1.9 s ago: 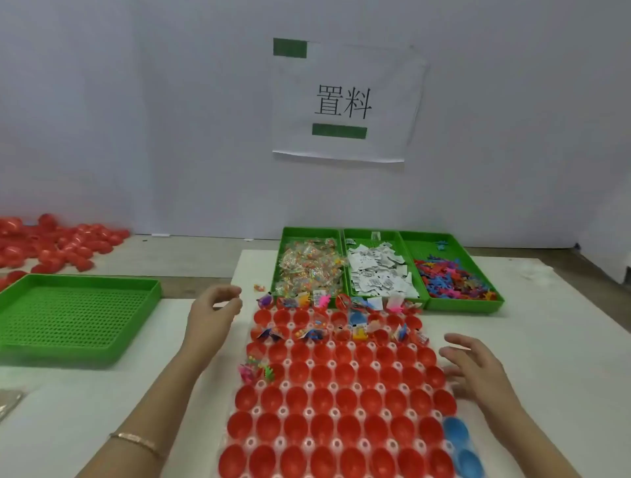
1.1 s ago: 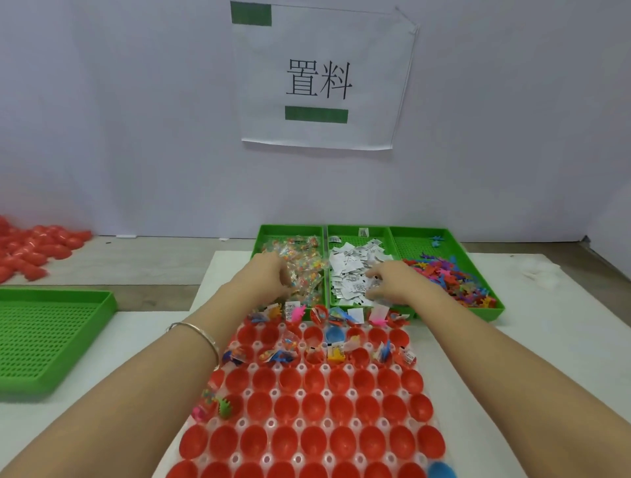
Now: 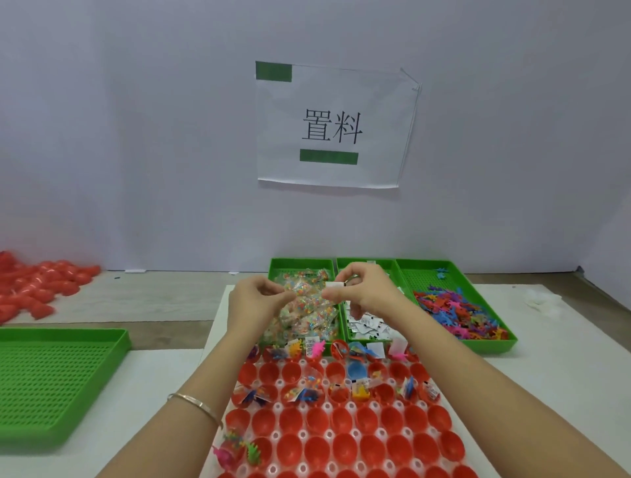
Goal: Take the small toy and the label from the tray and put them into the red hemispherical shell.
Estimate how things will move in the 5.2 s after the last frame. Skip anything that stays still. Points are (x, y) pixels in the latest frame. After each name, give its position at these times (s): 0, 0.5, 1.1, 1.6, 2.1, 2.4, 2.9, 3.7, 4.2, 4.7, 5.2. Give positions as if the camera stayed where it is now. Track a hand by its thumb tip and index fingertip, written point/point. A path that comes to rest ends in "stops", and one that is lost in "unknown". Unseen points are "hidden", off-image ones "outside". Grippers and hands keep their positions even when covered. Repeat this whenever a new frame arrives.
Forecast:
white paper label: (334, 286) (320, 282) (320, 296) (318, 291) (301, 296) (306, 302) hidden hidden hidden hidden hidden
small blue toy: hidden hidden hidden hidden hidden hidden (303, 339) (267, 399) (255, 417) (262, 415) (265, 416)
left hand: (296, 292)/(284, 294) (303, 282)/(284, 290) (318, 284)/(311, 289) (316, 295)/(316, 290) (300, 292)/(294, 290) (304, 296)/(297, 292) (306, 321)/(299, 316) (225, 372)/(223, 365) (241, 402)/(241, 389) (257, 410)/(258, 405) (261, 411)/(256, 408)
right hand: (320, 294)/(334, 286) (297, 283)/(307, 289) (298, 308)/(314, 297) (302, 305)/(312, 284) (445, 314)/(451, 305) (447, 298)/(448, 301) (308, 338)/(305, 332) (266, 407)/(259, 393) (248, 413)/(248, 414) (256, 405)/(258, 418) (259, 410)/(263, 415)

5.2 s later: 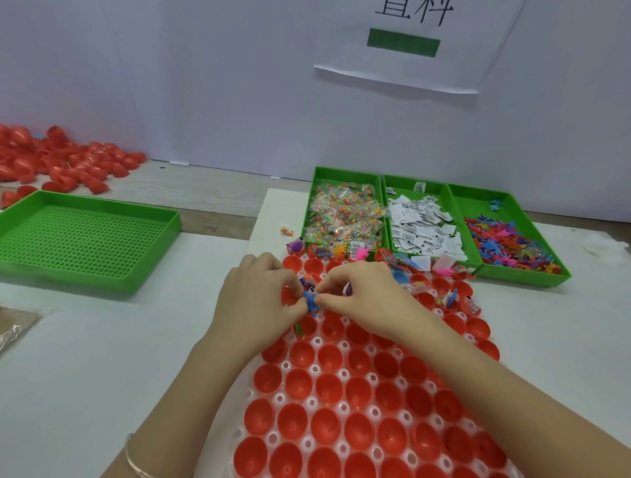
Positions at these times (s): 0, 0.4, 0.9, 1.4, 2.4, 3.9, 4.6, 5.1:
white paper label: hidden hidden hidden hidden hidden (463, 192) (398, 200) (406, 202)
left hand: (309, 296)/(303, 293) (300, 314)/(294, 313) (300, 295)/(306, 296) (296, 321)/(296, 318) (281, 260)/(295, 253) (389, 200)/(388, 193) (400, 195)/(397, 195) (412, 199)/(402, 197)
right hand: (308, 293)/(312, 298) (308, 292)/(304, 278) (304, 297)/(299, 282) (309, 295)/(300, 282) (424, 202)/(430, 194) (463, 194)/(465, 198) (504, 224)/(505, 219) (512, 234)/(510, 236)

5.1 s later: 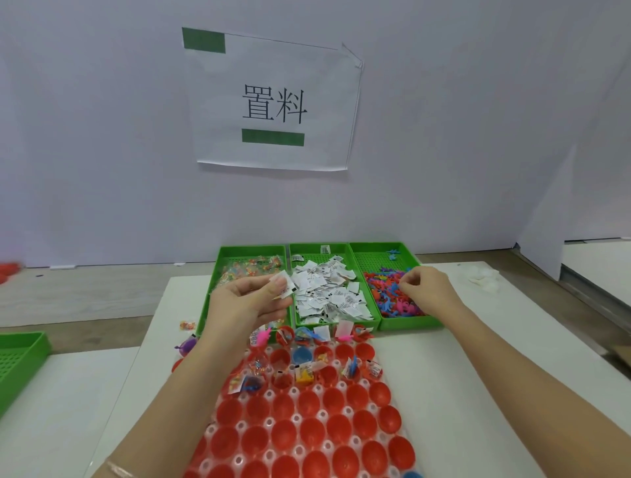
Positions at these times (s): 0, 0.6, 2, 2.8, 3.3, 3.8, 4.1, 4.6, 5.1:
white paper label: (284, 284) hidden (234, 359) (192, 300) (222, 339) (225, 403) (224, 405) (227, 413) (226, 413)
small blue toy: hidden (285, 287) (185, 306) (175, 316) hidden hidden hidden hidden hidden
left hand: (285, 282)/(282, 278) (285, 292)/(288, 284) (179, 316)/(178, 301) (183, 327)/(187, 312) (196, 328)/(185, 293) (207, 372)/(214, 353) (223, 407)/(229, 390) (224, 393)/(223, 397) (226, 403)/(232, 400)
right hand: (402, 284)/(400, 287) (290, 289)/(289, 294) (225, 358)/(232, 347) (187, 313)/(197, 293) (214, 345)/(217, 346) (217, 395)/(226, 399) (212, 408)/(222, 382) (236, 406)/(241, 405) (221, 411)/(238, 394)

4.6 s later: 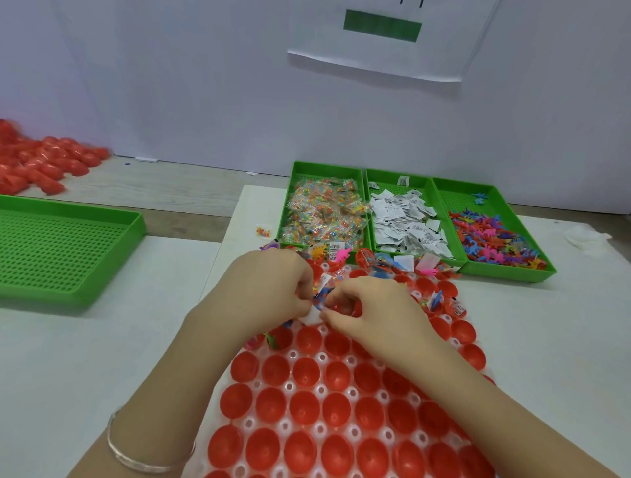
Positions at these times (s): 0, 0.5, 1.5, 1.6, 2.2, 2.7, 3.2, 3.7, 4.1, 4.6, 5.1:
left hand: (310, 297)/(309, 300) (311, 306)/(316, 305) (289, 250)/(300, 250) (308, 228)/(320, 223) (364, 214)/(368, 196) (364, 228)/(361, 218) (347, 219)/(358, 207) (341, 222)/(347, 203) (342, 199)/(348, 195) (360, 204)/(363, 192) (447, 195)/(435, 205)
right hand: (321, 310)/(326, 311) (307, 312)/(321, 301) (418, 211)/(419, 209) (439, 201)/(438, 195) (478, 243)/(485, 242) (506, 233)/(504, 233) (491, 213)/(488, 200) (411, 238)/(415, 240) (416, 221)/(429, 223) (416, 207)/(461, 220) (457, 167)/(435, 189)

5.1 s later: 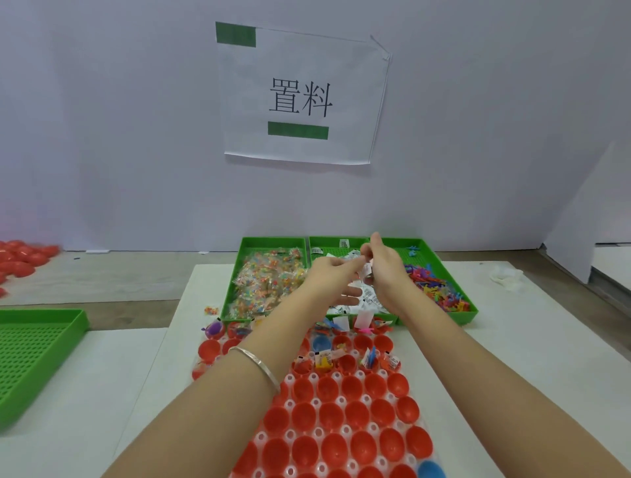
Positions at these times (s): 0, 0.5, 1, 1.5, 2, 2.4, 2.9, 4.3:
white paper label: (368, 268) (361, 247) (386, 246) (370, 256) (350, 260) (321, 267) (320, 270) (286, 367)
left hand: (365, 259)/(360, 267) (361, 251)/(359, 256) (361, 241)/(341, 240) (368, 240)/(369, 246) (348, 257)/(347, 254) (316, 269)/(317, 256) (318, 272)/(317, 260) (260, 396)/(271, 375)
right hand: (373, 233)/(358, 253) (362, 242)/(363, 253) (388, 241)/(389, 248) (372, 250)/(373, 261) (355, 262)/(359, 265) (363, 264)/(356, 260) (323, 271)/(327, 261) (276, 378)/(276, 365)

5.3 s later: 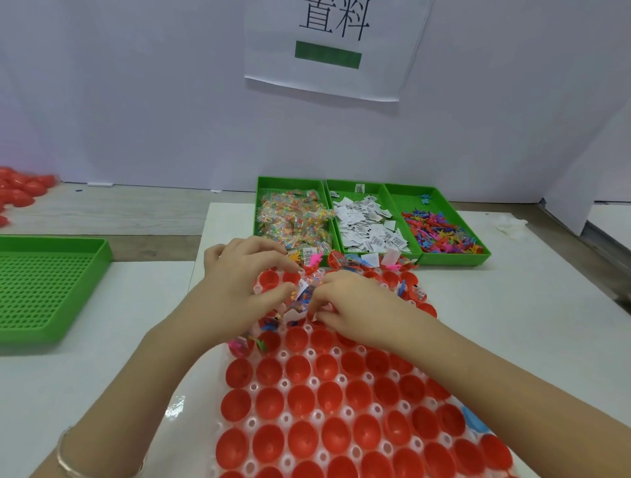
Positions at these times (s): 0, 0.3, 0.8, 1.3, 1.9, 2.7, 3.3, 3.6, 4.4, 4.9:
white paper label: hidden hidden hidden hidden (374, 226) (357, 200) (350, 200) (365, 203) (364, 200) (348, 205)
left hand: (295, 283)/(304, 272) (300, 289)/(309, 277) (284, 270)/(295, 262) (349, 205)/(360, 201) (380, 230)/(385, 217) (362, 204)/(365, 205) (352, 201)/(361, 205) (368, 205)/(375, 208) (368, 202)/(373, 208) (343, 206)/(350, 208)
right hand: (315, 308)/(304, 309) (319, 322)/(307, 293) (409, 225)/(409, 216) (427, 244)/(430, 243) (444, 225)/(439, 223) (440, 229)/(438, 235) (433, 206)/(432, 199) (381, 214)/(374, 194) (375, 209)/(370, 207) (380, 198)/(379, 194)

